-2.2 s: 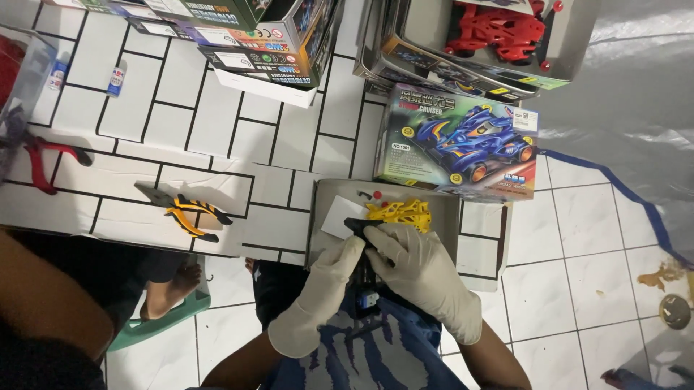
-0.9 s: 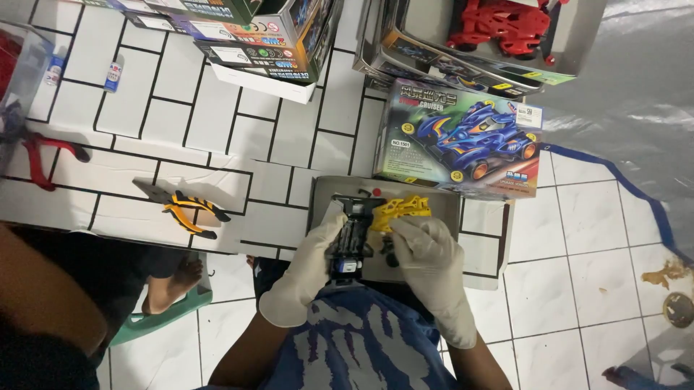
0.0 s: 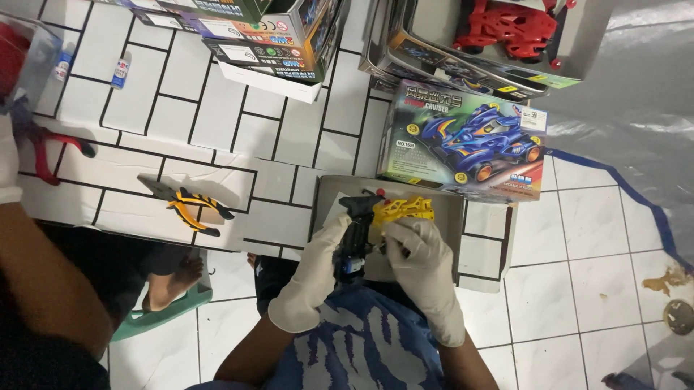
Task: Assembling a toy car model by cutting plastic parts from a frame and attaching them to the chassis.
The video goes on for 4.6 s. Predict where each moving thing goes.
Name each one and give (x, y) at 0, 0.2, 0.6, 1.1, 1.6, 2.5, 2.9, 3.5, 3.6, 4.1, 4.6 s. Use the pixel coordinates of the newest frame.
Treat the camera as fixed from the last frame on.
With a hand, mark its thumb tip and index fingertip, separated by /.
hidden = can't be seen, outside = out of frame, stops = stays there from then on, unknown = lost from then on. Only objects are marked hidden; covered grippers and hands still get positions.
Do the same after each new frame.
black toy car chassis: (354, 238) (362, 242) (337, 231) (334, 235) (338, 238) (336, 235) (340, 234) (340, 232) (344, 232) (336, 226) (343, 236)
small blue and white motor: (354, 264) (359, 270) (343, 257) (351, 247) hidden hidden hidden hidden hidden hidden hidden
left hand: (372, 218)/(364, 215) (367, 224)/(360, 223) (331, 197)/(343, 204) (325, 227)/(326, 221) (317, 229)/(312, 220) (318, 233)/(317, 221) (331, 222)/(329, 212) (336, 223)/(344, 216) (339, 222)/(347, 215) (319, 202)/(333, 196) (330, 221)/(338, 211)
right hand: (391, 234)/(387, 229) (374, 232)/(374, 228) (394, 240)/(391, 234) (349, 258)/(364, 234) (348, 250)/(371, 240) (373, 241)/(354, 240) (364, 254)/(356, 244) (352, 267)/(356, 261) (351, 267)/(361, 261) (361, 262)/(359, 245) (357, 253)/(347, 243)

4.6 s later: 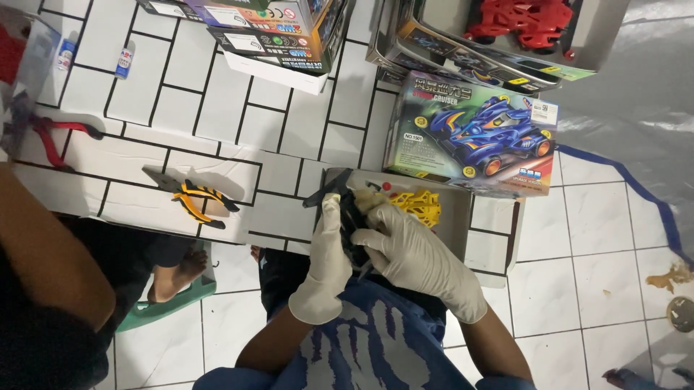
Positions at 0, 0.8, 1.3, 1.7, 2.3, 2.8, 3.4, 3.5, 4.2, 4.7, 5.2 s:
black toy car chassis: (347, 225) (343, 221) (346, 217) (333, 217) (313, 206) (416, 192) (441, 248) (469, 236) (389, 207) (374, 204) (374, 204)
black wheel on metal axle: hidden hidden hidden hidden hidden hidden hidden hidden (349, 218) (373, 231) (402, 246)
left hand: (334, 211)/(342, 201) (323, 210)/(326, 198) (333, 224)/(327, 204) (326, 225)/(314, 209) (291, 194)/(310, 173) (333, 210)/(341, 192) (386, 236)/(379, 212) (398, 247)/(378, 216) (339, 222)/(347, 209) (355, 222)/(353, 217) (405, 257)/(401, 235)
right hand: (362, 243)/(352, 232) (358, 244)/(355, 236) (351, 241)/(360, 239) (345, 244)/(347, 241) (388, 242)/(384, 236) (444, 225)/(457, 193) (495, 261)/(495, 243) (519, 256)/(520, 241) (431, 222)/(437, 200) (412, 251)/(407, 242) (404, 254)/(408, 237)

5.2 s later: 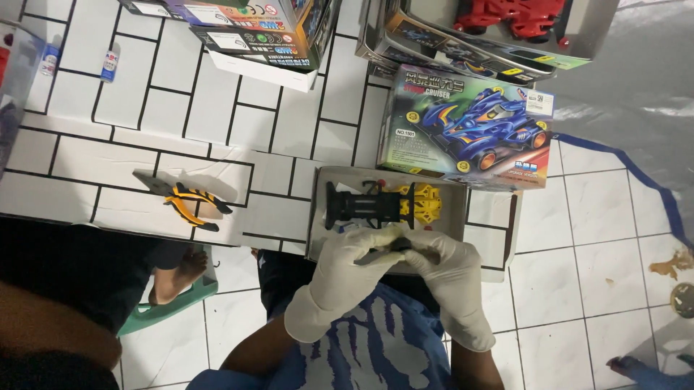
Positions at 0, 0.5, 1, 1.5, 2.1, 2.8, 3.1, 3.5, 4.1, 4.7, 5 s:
left hand: (402, 258)/(398, 236) (396, 264)/(391, 231) (389, 263)/(389, 242) (409, 264)/(397, 248) (395, 253)/(389, 251) (395, 250)/(386, 245) (401, 256)/(397, 234) (399, 261)/(394, 238) (402, 253)/(403, 239) (409, 254)/(407, 240) (398, 249)/(401, 234)
right hand: (402, 254)/(405, 237) (402, 255)/(409, 255) (391, 264)/(400, 249) (408, 251)/(407, 247) (404, 250)/(405, 245) (395, 251)/(408, 245) (400, 251)/(407, 250) (394, 257)/(400, 244) (400, 253)/(400, 242) (410, 262)/(413, 262) (401, 250)/(408, 250)

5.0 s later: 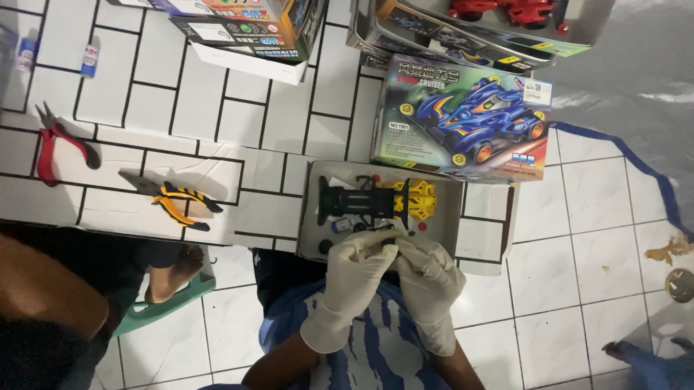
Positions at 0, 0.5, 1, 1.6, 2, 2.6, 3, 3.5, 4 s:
small black wheel: hidden (390, 250) (385, 249) (399, 263) (399, 258) (399, 251) (398, 264) hidden hidden
left hand: (395, 246)/(397, 230) (374, 252)/(388, 221) (385, 249)/(381, 229) (412, 273)/(410, 250) (412, 266)/(409, 244) (404, 251)/(410, 240) (409, 273)/(409, 249) (368, 242)/(373, 212) (331, 245)/(331, 228)
right hand: (398, 246)/(405, 246) (422, 256)/(404, 242) (395, 254)/(396, 243) (418, 273)/(410, 260) (407, 264)/(405, 255) (407, 256)/(407, 256) (406, 260)/(411, 268) (433, 249)/(426, 246) (415, 247)/(409, 248)

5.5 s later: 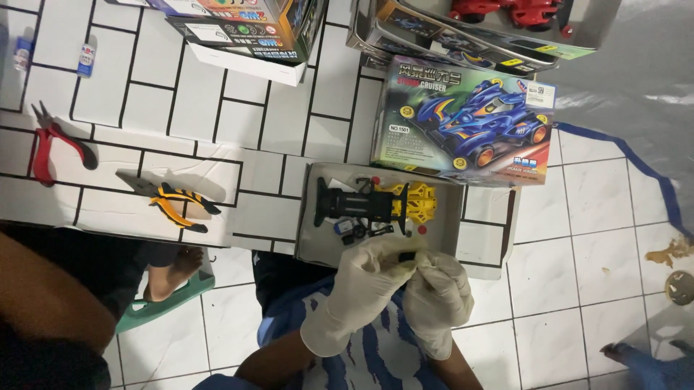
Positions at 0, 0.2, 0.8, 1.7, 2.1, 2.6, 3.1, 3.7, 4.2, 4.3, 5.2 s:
black toy car chassis: (360, 205) (360, 205) (360, 205) (360, 205) (360, 205) (360, 205) (360, 205) (364, 201) (366, 208) (340, 198) (394, 237)
yellow toy car body shell: (412, 203) (412, 203) (412, 203) (412, 203) (412, 203) (412, 203) (412, 203) (412, 203) (412, 203) (412, 203) (393, 200)
small black wheel: (407, 257) (391, 248) hidden hidden hidden hidden hidden hidden hidden hidden hidden
small black wheel: (359, 231) (359, 231) (359, 231) (387, 254) (401, 260) (394, 250) hidden hidden hidden hidden hidden
left hand: (421, 267)/(424, 246) (402, 256)/(405, 234) (334, 244)/(350, 216) (395, 265)/(400, 236) (408, 273)/(416, 251) (405, 264)/(406, 238) (357, 255)/(360, 226) (349, 223)/(357, 188) (359, 223)/(355, 187) (320, 213)/(326, 177) (372, 248)/(392, 218)
right hand: (402, 258)/(413, 254) (393, 253)/(403, 250) (408, 255)/(397, 246) (400, 258)/(410, 252) (408, 264)/(413, 251) (396, 256)/(409, 250) (422, 254)/(412, 246) (410, 247)/(411, 240) (415, 220)/(415, 214) (432, 219)/(432, 208) (421, 226)/(430, 189)

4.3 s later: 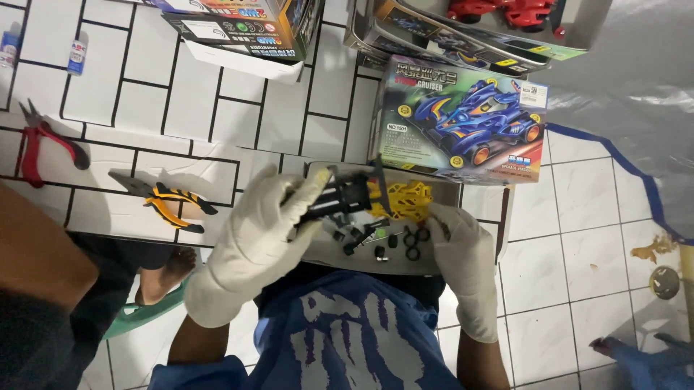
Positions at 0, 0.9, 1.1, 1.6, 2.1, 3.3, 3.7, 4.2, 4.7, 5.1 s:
black toy car chassis: (336, 198) (390, 237) (394, 230) (383, 232) (377, 240) (373, 231) stops
yellow and black pliers: (162, 197) (162, 197) (162, 197) (162, 197) (162, 197) (162, 197) (162, 197) (162, 188) (299, 224) (412, 214)
yellow toy car body shell: (401, 200) (391, 199) (386, 209) (386, 209) (386, 209) (386, 209) (360, 204) (380, 199) (393, 195) (393, 195)
small clear plastic bag: hidden hidden hidden hidden (298, 216) (317, 202) (324, 209) (331, 216) hidden hidden
left hand: (316, 214)/(322, 178) (368, 248)/(388, 218) (373, 246)/(389, 210) (335, 213)/(346, 202) (300, 222)/(293, 203) (309, 231)/(294, 209) (331, 220)/(307, 206) (170, 199)/(139, 189) (305, 251)/(281, 231) (347, 215)/(342, 197)
right hand: (427, 219)/(427, 207) (416, 225)/(424, 189) (406, 248)/(414, 204) (404, 256)/(404, 222) (388, 267)/(395, 204) (349, 167)/(334, 169) (388, 193)/(383, 195) (387, 202)/(382, 198) (340, 268)/(332, 250) (397, 244)/(389, 237)

